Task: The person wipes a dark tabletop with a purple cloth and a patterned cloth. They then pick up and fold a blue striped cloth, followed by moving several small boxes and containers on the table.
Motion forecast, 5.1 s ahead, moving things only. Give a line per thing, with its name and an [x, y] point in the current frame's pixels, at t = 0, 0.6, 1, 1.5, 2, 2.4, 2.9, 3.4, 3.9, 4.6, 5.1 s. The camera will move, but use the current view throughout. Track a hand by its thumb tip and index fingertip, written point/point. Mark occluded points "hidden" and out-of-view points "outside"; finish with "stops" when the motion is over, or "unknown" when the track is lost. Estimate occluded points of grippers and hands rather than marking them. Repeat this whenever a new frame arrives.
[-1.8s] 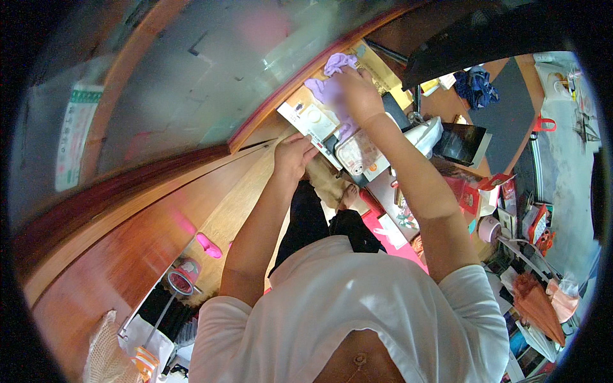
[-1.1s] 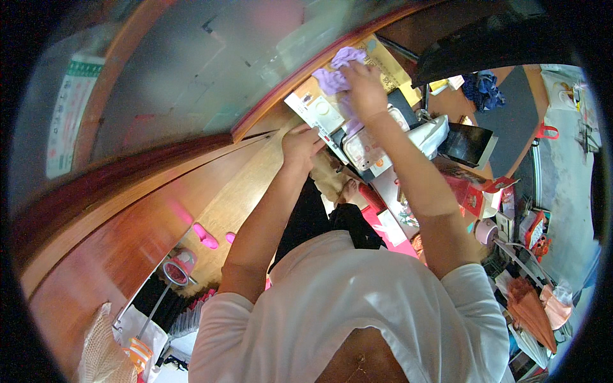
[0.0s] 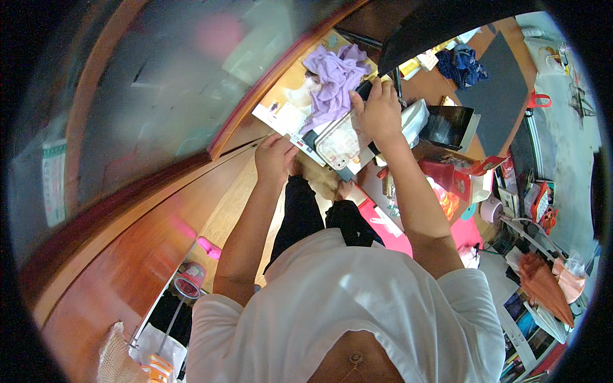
purple cloth: [333, 81] [326, 77] [296, 98] [280, 123] [371, 199] [426, 231] [443, 231] [469, 206] [459, 209] [451, 204] [451, 204]
pale lavender cloth: hidden hidden hidden hidden [473, 179] [473, 179] [470, 180] [470, 181] [471, 183] [474, 257] [501, 242]
red and black carton: [462, 180] [462, 180] [462, 180] [462, 180] [462, 180] [462, 180] [467, 179] [489, 200] [472, 199] [453, 227] [453, 226]
left hand: [287, 135]/[289, 132] [289, 133]/[290, 130] [270, 129]/[282, 124] [266, 131]/[276, 125] [362, 174]/[374, 176] [440, 192]/[443, 153] [448, 185]/[452, 159] [488, 170]/[479, 146] [450, 220]/[456, 181] [423, 211]/[447, 189] [423, 217]/[450, 195]
right hand: [350, 93]/[380, 79] [328, 96]/[332, 65] [293, 102]/[293, 97] [284, 114]/[283, 107] [387, 210]/[392, 182] [426, 236]/[439, 220] [443, 233]/[459, 219] [474, 207]/[479, 193] [452, 217]/[465, 182] [472, 263]/[477, 255] [457, 233]/[458, 226]

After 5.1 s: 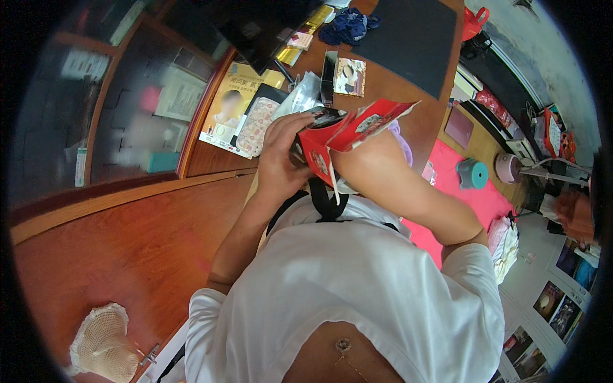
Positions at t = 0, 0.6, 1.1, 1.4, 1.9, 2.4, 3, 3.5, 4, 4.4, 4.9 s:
pale lavender cloth: [397, 131] [455, 115] [403, 114] [400, 116] [382, 109] stops
red and black carton: [328, 146] [309, 143] [320, 154] [253, 124] [214, 153] [228, 172] [231, 159] [221, 162] [204, 168] [218, 170] [233, 169]
clear plastic pouch: [306, 94] [306, 94] [306, 94] [306, 94] [306, 94] [306, 94] [308, 86] [287, 90] stops
left hand: [319, 160]/[312, 121] [302, 157]/[282, 122] [304, 158]/[291, 120] [280, 149]/[267, 128] [240, 173]/[227, 156] [246, 191]/[232, 179] [250, 178]/[235, 164] [241, 183]/[229, 171] [227, 185]/[217, 175] [238, 189]/[224, 177] [251, 190]/[237, 175]
right hand: [339, 152]/[334, 143] [455, 126]/[454, 102] [412, 113]/[413, 106] [407, 115]/[412, 113] [330, 168]/[319, 159] [302, 171]/[297, 163] [304, 118]/[284, 98] [312, 186]/[306, 178] [303, 176]/[299, 169] [309, 173]/[306, 165] [356, 162]/[355, 150]

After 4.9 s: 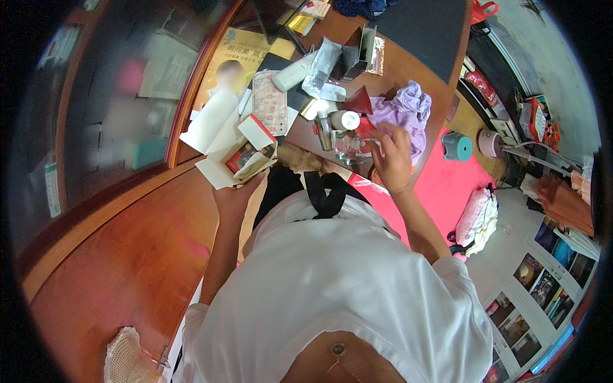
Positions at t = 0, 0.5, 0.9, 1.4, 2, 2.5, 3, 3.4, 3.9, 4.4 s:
red and black carton: [241, 153] [235, 154] [221, 155] [213, 159] [232, 150] [243, 145] [260, 133] [271, 127] [277, 141] [248, 151]
white oblong case: [295, 72] [295, 72] [287, 74] [301, 59] [268, 82] stops
clear plastic pouch: [323, 68] [323, 68] [323, 68] [324, 53] hidden hidden [285, 76] stops
clear bead strap: hidden hidden hidden hidden hidden [317, 76] [317, 44] [275, 75] [245, 150] [243, 157]
left hand: [260, 175]/[241, 158] [254, 175]/[238, 160] [241, 176]/[226, 162] [234, 177]/[218, 167] [248, 168]/[226, 154] [257, 165]/[228, 147] [264, 160]/[234, 137] [270, 157]/[241, 134] [275, 164]/[248, 139] [257, 175]/[228, 156]
right hand: [374, 143]/[376, 132] [406, 91]/[407, 75] [301, 87]/[281, 69] [313, 94]/[310, 88] [315, 62]/[310, 58] [318, 55]/[310, 47] [338, 39]/[342, 27] [322, 33]/outside [260, 147]/[253, 134] [317, 141]/[311, 134]

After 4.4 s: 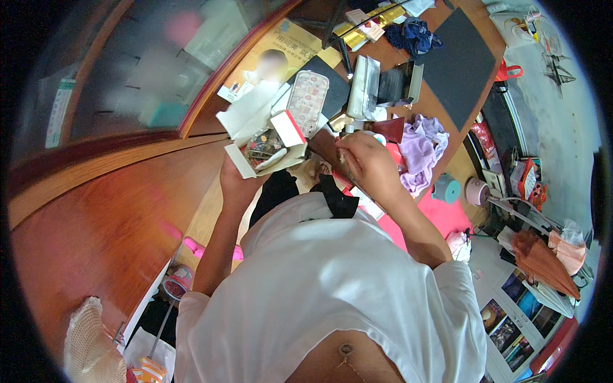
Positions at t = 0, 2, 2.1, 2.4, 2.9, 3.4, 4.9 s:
red and black carton: [269, 144] [283, 154] [283, 153] [285, 152] [263, 162] [274, 160] [236, 151]
clear bead strap: [262, 148] [277, 158] [277, 157] [279, 156] [258, 165] [270, 163] hidden
left hand: [272, 169]/[247, 143] [279, 178]/[258, 151] [279, 178]/[258, 150] [280, 177]/[261, 151] [265, 186]/[241, 162] [274, 184]/[249, 158] [254, 176]/[233, 158]
right hand: [345, 153]/[342, 145] [341, 129]/[341, 124] [341, 129]/[343, 124] [335, 108]/[333, 101] [352, 71]/[352, 70] [344, 91]/[346, 85] [317, 113]/[302, 88]

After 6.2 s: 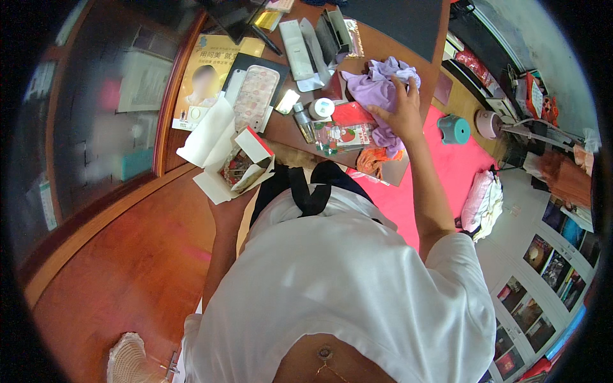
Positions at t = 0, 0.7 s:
purple cloth: [374, 96] [410, 106]
pale lavender cloth: [398, 73] [413, 69]
red and black carton: [239, 167] [255, 157]
clear bead strap: [237, 169] [254, 161]
left hand: [256, 184]/[231, 167] [274, 177]/[251, 160]
right hand: [379, 99]/[392, 78] [398, 105]/[401, 92]

